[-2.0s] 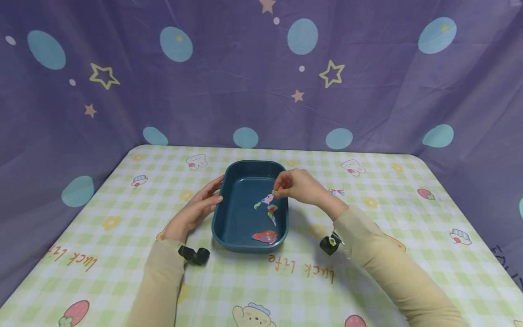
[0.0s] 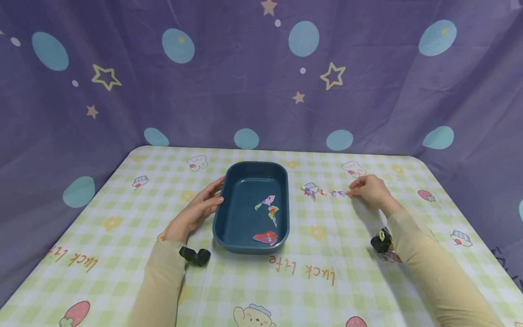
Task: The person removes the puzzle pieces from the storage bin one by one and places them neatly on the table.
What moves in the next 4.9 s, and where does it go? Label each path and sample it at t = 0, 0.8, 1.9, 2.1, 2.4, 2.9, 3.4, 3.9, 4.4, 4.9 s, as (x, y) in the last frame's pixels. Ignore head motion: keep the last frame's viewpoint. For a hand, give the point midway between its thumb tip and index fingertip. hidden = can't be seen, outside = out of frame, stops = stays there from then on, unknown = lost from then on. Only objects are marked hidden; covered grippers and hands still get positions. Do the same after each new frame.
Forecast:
large red puzzle piece: (266, 238) (266, 238) (266, 238) (266, 238) (266, 238) (264, 239) (261, 238) (258, 233) (254, 224) (271, 201)
right hand: (344, 191) (332, 187) (262, 207) (256, 216) (255, 227) (256, 232) (259, 237) (257, 232) (251, 224) (264, 207)

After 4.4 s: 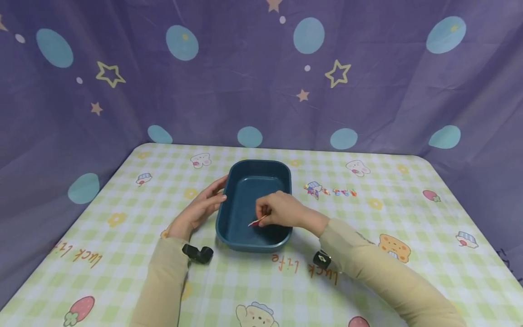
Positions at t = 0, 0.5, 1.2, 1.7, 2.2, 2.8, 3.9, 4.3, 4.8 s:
large red puzzle piece: (257, 223) (274, 200) (306, 190) (316, 200) (319, 207) stops
right hand: (254, 223) (267, 206) (301, 194) (311, 197) (312, 204) (310, 203) (298, 198) (287, 190) (267, 190)

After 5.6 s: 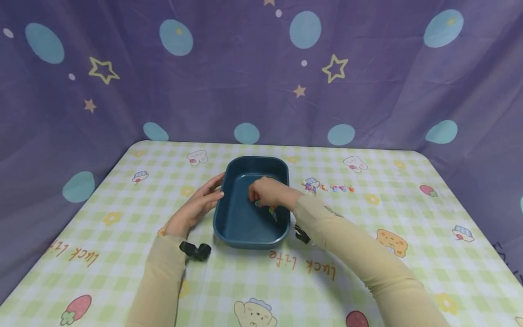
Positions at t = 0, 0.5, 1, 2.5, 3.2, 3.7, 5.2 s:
small green and blue puzzle piece: (257, 203) (258, 204) (256, 198) (317, 190) (326, 200) (327, 202) hidden
right hand: (250, 203) (250, 204) (250, 199) (312, 188) (323, 198) (315, 189) (258, 193)

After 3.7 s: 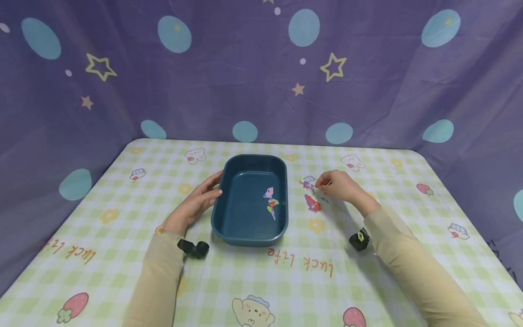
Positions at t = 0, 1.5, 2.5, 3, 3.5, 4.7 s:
pink and purple puzzle piece: (269, 193) (269, 193) (266, 197) (264, 199) (263, 194) (305, 187)
right hand: (313, 187) (256, 191) (256, 198) (258, 200) (255, 194) (301, 186)

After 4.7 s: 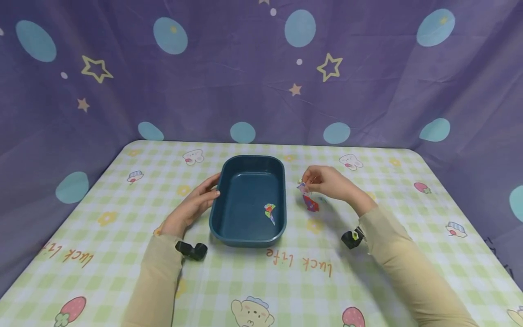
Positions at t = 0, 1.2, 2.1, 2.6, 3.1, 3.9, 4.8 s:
pink and purple puzzle piece: (302, 187) (336, 200) hidden hidden (336, 199) stops
red and green puzzle piece: (269, 208) (269, 208) (269, 208) (269, 208) (269, 208) (266, 209) (277, 191)
right hand: (298, 186) (332, 196) (282, 185) (261, 196) (258, 207) (258, 209) (271, 189)

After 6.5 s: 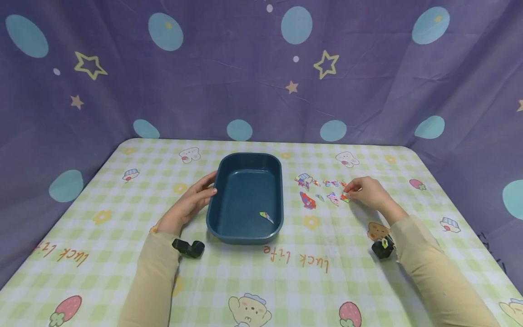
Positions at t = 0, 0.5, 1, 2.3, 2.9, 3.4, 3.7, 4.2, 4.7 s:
narrow green and purple puzzle piece: (266, 216) (266, 216) (266, 216) (263, 215) (261, 217) (259, 215) (255, 209) (269, 191) (286, 186)
right hand: (340, 194) (339, 191) (307, 187) (256, 215) (258, 215) (255, 214) (250, 209) (264, 192) (281, 186)

